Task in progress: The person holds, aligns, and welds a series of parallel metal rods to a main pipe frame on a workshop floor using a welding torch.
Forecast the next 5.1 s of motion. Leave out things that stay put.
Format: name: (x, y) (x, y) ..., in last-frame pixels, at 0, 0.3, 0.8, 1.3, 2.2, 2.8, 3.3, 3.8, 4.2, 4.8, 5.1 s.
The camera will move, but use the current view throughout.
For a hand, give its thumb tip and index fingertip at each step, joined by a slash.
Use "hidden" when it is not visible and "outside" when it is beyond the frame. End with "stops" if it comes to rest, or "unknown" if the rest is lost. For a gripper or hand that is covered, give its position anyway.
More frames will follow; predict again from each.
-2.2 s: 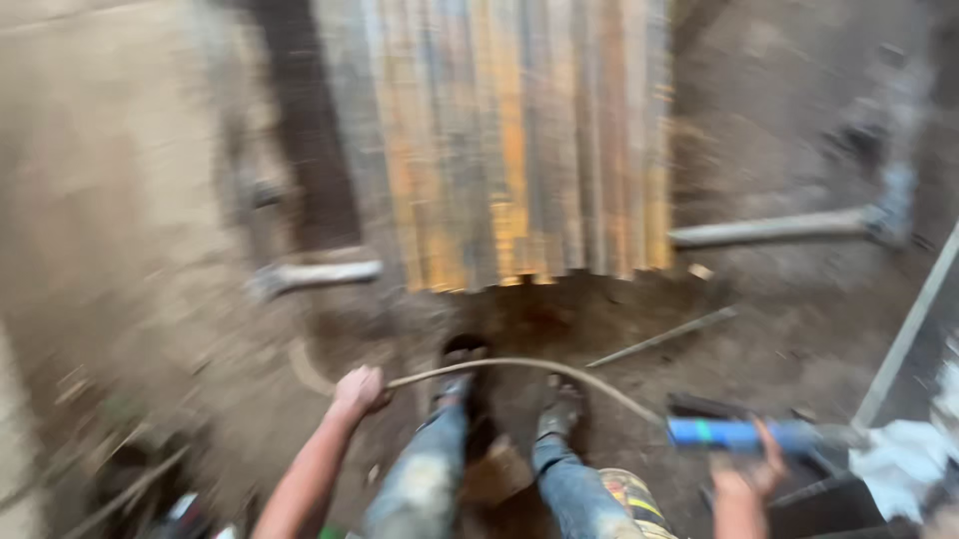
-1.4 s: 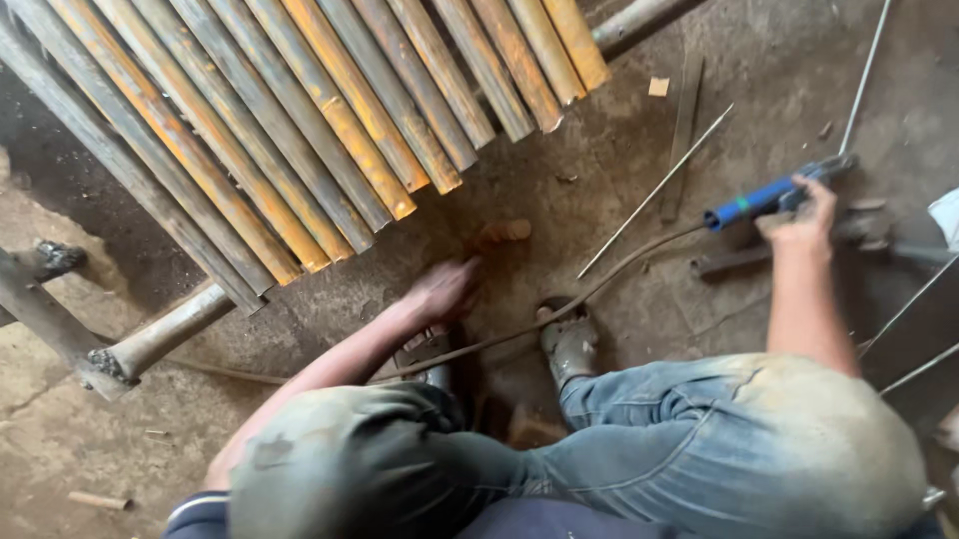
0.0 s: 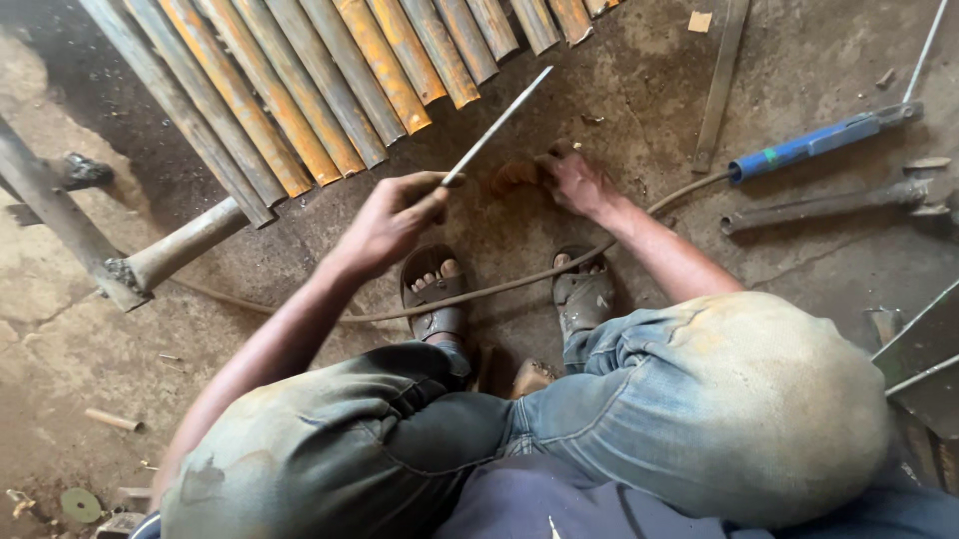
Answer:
blue welding electrode holder: (812, 144) (812, 144) (812, 144) (812, 144) (831, 124) (841, 174) (759, 280) (729, 270) (728, 272) (736, 274) (740, 269)
thin metal rod: (462, 165) (427, 135) (526, 144) (542, 142) (555, 147) (564, 131) stops
welding cable: (468, 296) (468, 296) (468, 296) (468, 296) (468, 296) (564, 245) (405, 311) stops
small round metal cap: (539, 174) (597, 122) (623, 3) (621, 2) (605, 12) hidden hidden hidden hidden hidden hidden
left hand: (447, 192)/(460, 180) (416, 164)/(430, 156) (546, 151)/(541, 143) (569, 127)/(564, 116) (572, 139)/(569, 140) stops
right hand: (551, 180)/(541, 157) (585, 128)/(595, 110) (613, 5)/outside (614, 5)/outside (766, 75)/(834, 51) (914, 166)/(870, 138) (808, 298)/(753, 260) (787, 277)/(717, 263) (785, 277)/(718, 252) (787, 278)/(734, 254) (790, 273)/(733, 239)

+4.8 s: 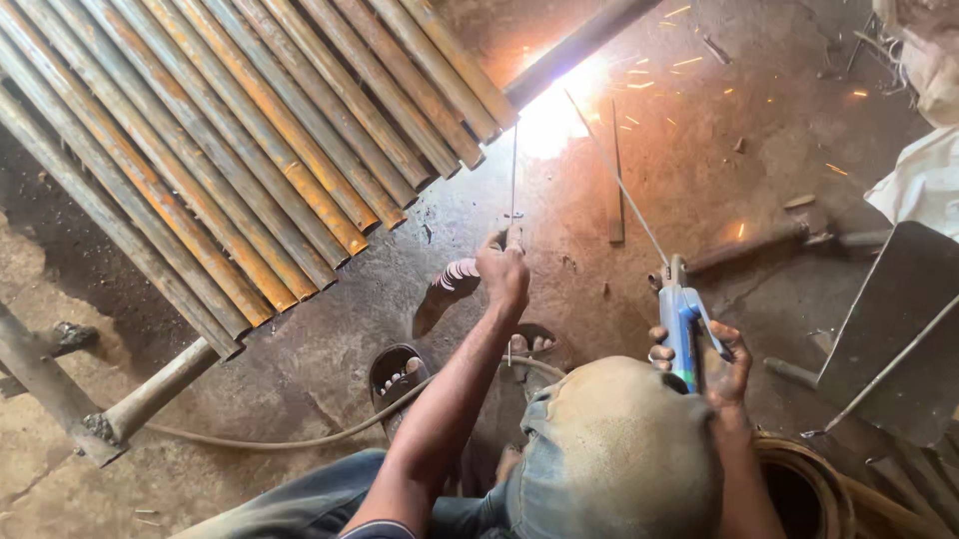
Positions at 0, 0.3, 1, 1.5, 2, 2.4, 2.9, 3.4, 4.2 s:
blue welding electrode holder: (682, 329) (682, 324) (687, 323) (703, 316) (729, 381) (714, 379) (715, 381) (715, 380) (752, 387)
welding cable: (378, 416) (382, 415) (379, 418) (376, 424) (372, 423) (374, 425) (367, 436) (364, 438) (363, 426)
right hand: (720, 326)/(673, 311) (718, 320)/(667, 297) (723, 320)/(672, 296) (728, 325)/(694, 307) (678, 429)/(766, 372) (665, 437)/(753, 365) (691, 415)/(749, 361) (681, 434)/(757, 364) (692, 421)/(780, 358)

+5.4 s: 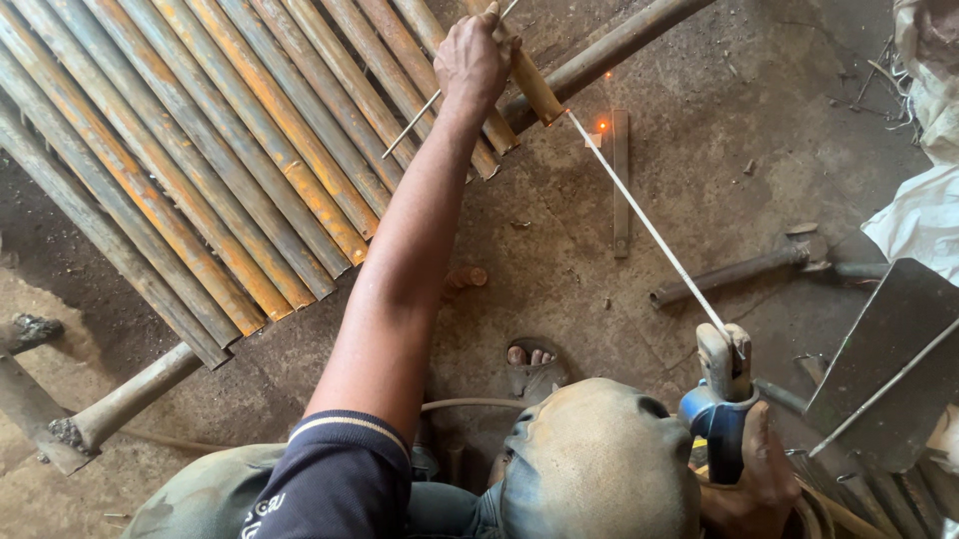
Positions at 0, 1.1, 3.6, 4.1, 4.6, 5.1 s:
blue welding electrode holder: (724, 416) (720, 416) (668, 250) stops
thin metal rod: (444, 90) (445, 90) hidden (496, 199) (491, 214) (475, 268)
welding cable: (457, 401) (453, 404) (436, 403) stops
small round metal cap: hidden hidden (481, 276) (528, 225) (531, 209) (504, 146)
right hand: (684, 445)/(767, 385) (679, 439)/(762, 384) (484, 286)/(480, 268) (533, 232)/(535, 217) (535, 221)/(535, 195) (499, 155)/(515, 143)

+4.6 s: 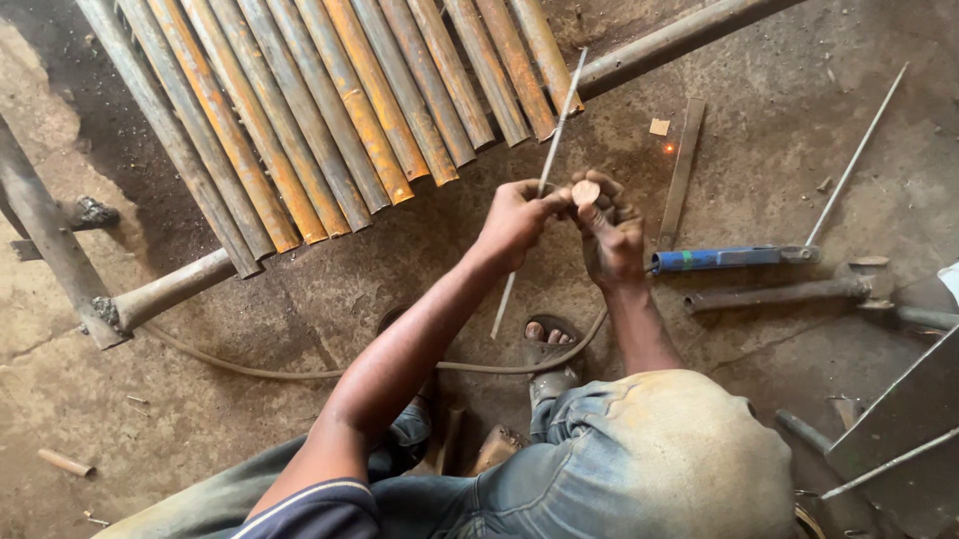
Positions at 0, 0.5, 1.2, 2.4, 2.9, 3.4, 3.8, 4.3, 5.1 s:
blue welding electrode holder: (725, 258) (725, 258) (725, 258) (788, 313) (776, 461) (729, 457) (727, 456) (728, 454) (729, 448)
thin metal rod: (541, 189) (513, 241) (522, 222) (528, 218) stops
welding cable: (450, 365) (450, 365) (450, 365) (355, 382) (461, 380) (461, 379) (464, 381) (478, 383) (470, 380)
small round metal cap: (586, 192) (570, 119) (572, 121) (573, 119) (573, 119) (573, 119) (573, 119) hidden hidden
left hand: (563, 187)/(561, 196) (513, 246)/(512, 248) (526, 221)/(523, 226) (532, 219)/(528, 224) (532, 217)/(528, 220) (534, 217)/(531, 221) (536, 217)/(533, 221) (536, 220)/(535, 225) (536, 217)/(538, 227)
right hand: (586, 205)/(592, 177) (562, 127)/(581, 116) (566, 125)/(580, 120) (833, 301)/(812, 286) (725, 473)/(841, 453) (668, 474)/(697, 454) (660, 479)/(776, 442) (676, 482)/(752, 443) (664, 492)/(743, 444)

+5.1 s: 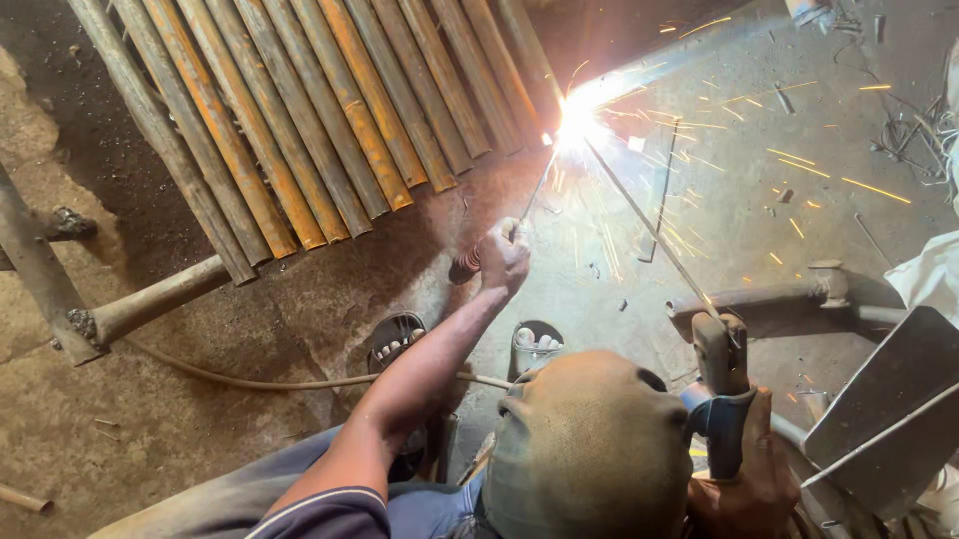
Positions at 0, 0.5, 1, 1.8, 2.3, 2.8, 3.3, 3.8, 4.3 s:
blue welding electrode holder: (722, 407) (734, 413) (761, 425) (743, 409) (739, 405) (740, 403) (738, 402) (755, 407) (758, 410)
thin metal rod: (523, 219) (522, 220) (475, 91) (490, 62) (492, 68) (485, 79) (491, 71) (497, 64) (495, 39)
welding cable: (468, 376) (467, 375) (447, 375) (461, 374) (462, 375) stops
rusty metal pipe: (532, 60) (532, 60) (525, 67) (575, 70) (576, 70) (578, 70) (580, 69) (582, 68) (599, 61)
left hand: (524, 221)/(526, 231) (525, 223)/(521, 226) (519, 74)/(511, 58) (569, 30)/(553, 6) (569, 36)/(554, 9) (559, 30)/(549, 1) (569, 38)/(551, 1) (579, 36)/(559, 12) (585, 7)/(577, 14)
right hand: (665, 460)/(733, 404) (663, 454)/(757, 398) (692, 453)/(788, 400) (693, 448)/(787, 399) (696, 447)/(787, 400) (705, 443)/(796, 400) (712, 434)/(798, 396) stops

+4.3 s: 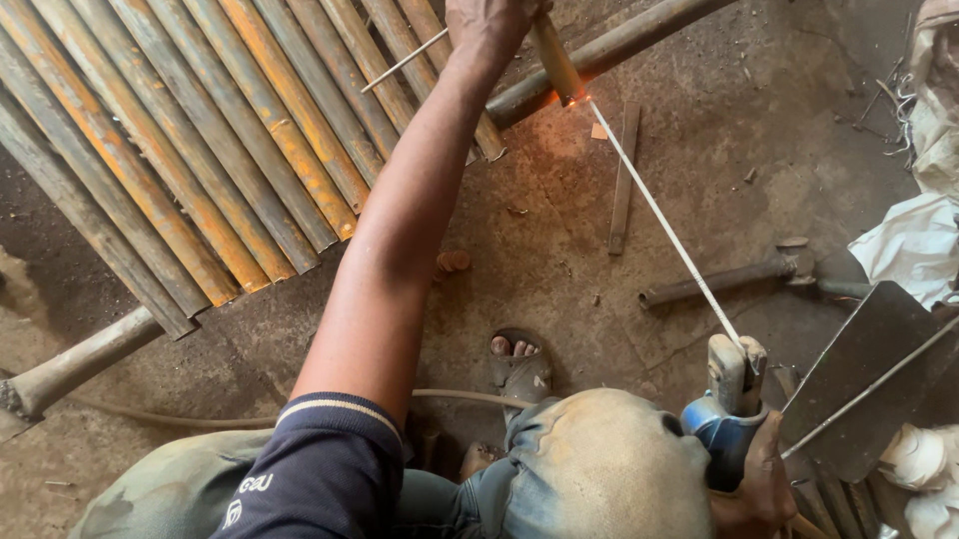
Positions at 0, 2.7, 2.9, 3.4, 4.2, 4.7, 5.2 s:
blue welding electrode holder: (728, 424) (666, 239) stops
thin metal rod: (442, 34) hidden (340, 145) (422, 111) (461, 102) (492, 124) (511, 220)
rusty metal pipe: (485, 133) (485, 133) (485, 133) (487, 107) (552, 91) (552, 86) (541, 82)
small round metal cap: hidden (462, 254) (469, 259) (516, 216) (567, 123) stops
right hand: (684, 439)/(763, 398) (472, 265)/(457, 241) (473, 264)/(460, 242) (517, 224)/(523, 205) (553, 129)/(570, 120) (559, 128)/(572, 112) (556, 124)/(565, 118)

